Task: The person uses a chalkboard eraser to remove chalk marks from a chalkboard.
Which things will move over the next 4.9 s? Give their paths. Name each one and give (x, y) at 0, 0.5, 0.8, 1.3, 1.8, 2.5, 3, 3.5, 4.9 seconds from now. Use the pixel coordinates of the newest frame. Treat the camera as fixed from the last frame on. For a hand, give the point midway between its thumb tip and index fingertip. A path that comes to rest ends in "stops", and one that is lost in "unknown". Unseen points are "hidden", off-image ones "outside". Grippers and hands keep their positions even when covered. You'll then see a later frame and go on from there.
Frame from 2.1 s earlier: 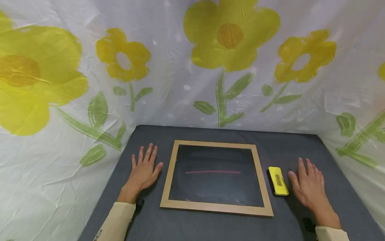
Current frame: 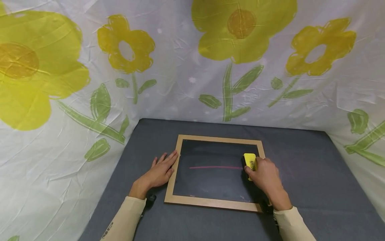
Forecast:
yellow chalkboard eraser: (251, 166) (250, 167) (248, 167) (239, 167) (226, 166) (212, 166) (198, 165) (192, 166) (206, 166)
right hand: (247, 166) (246, 170) (244, 170) (235, 168) (221, 166) (205, 165) (191, 165) (185, 164) (201, 165)

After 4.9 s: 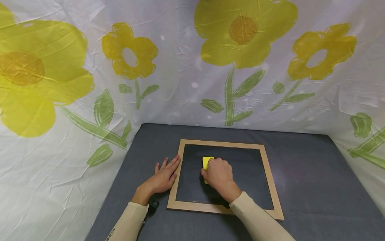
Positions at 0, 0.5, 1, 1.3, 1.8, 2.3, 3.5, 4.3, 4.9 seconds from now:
yellow chalkboard eraser: (209, 170) (222, 171) (235, 171) (243, 171) (252, 172) (260, 174) (258, 174) (247, 173) (237, 172)
right hand: (203, 170) (217, 171) (230, 171) (238, 172) (247, 173) (255, 174) (253, 174) (241, 173) (231, 171)

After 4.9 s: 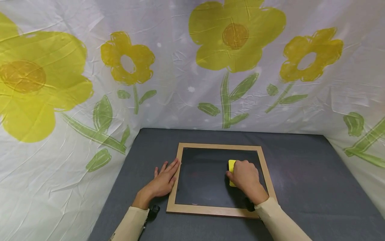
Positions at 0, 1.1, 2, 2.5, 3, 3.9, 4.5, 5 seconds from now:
yellow chalkboard eraser: (235, 173) (218, 172) (205, 172) (198, 172) (198, 172) (210, 172) (225, 172) (239, 173)
right hand: (228, 172) (212, 170) (198, 171) (192, 171) (191, 171) (204, 171) (220, 171) (235, 173)

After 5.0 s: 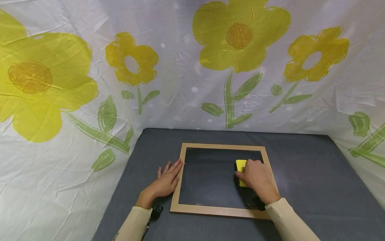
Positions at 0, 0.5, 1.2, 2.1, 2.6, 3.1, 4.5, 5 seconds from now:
yellow chalkboard eraser: (243, 173) (254, 174) (262, 175) (261, 175) (260, 175) (255, 174) (239, 174) (232, 174)
right hand: (238, 173) (249, 173) (258, 173) (256, 175) (254, 175) (250, 174) (233, 173) (225, 172)

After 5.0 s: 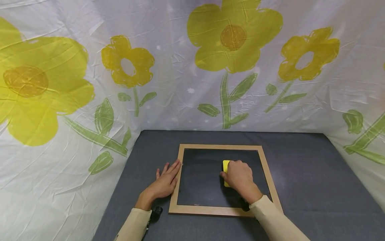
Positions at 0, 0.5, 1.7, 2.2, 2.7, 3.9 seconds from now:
yellow chalkboard eraser: (229, 173) (223, 173) (208, 174) (204, 175) (197, 175) (208, 175)
right hand: (223, 172) (216, 172) (201, 172) (196, 173) (191, 174) (201, 174)

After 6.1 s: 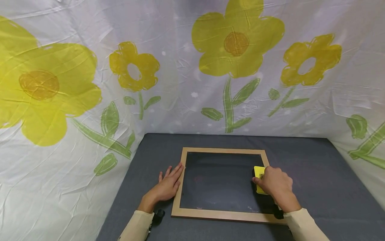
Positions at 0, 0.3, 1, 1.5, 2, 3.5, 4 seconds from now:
yellow chalkboard eraser: (261, 180) (263, 180) (261, 181) (251, 180) (239, 178) (211, 178) (202, 178)
right hand: (256, 179) (259, 179) (256, 179) (246, 178) (233, 178) (204, 176) (195, 176)

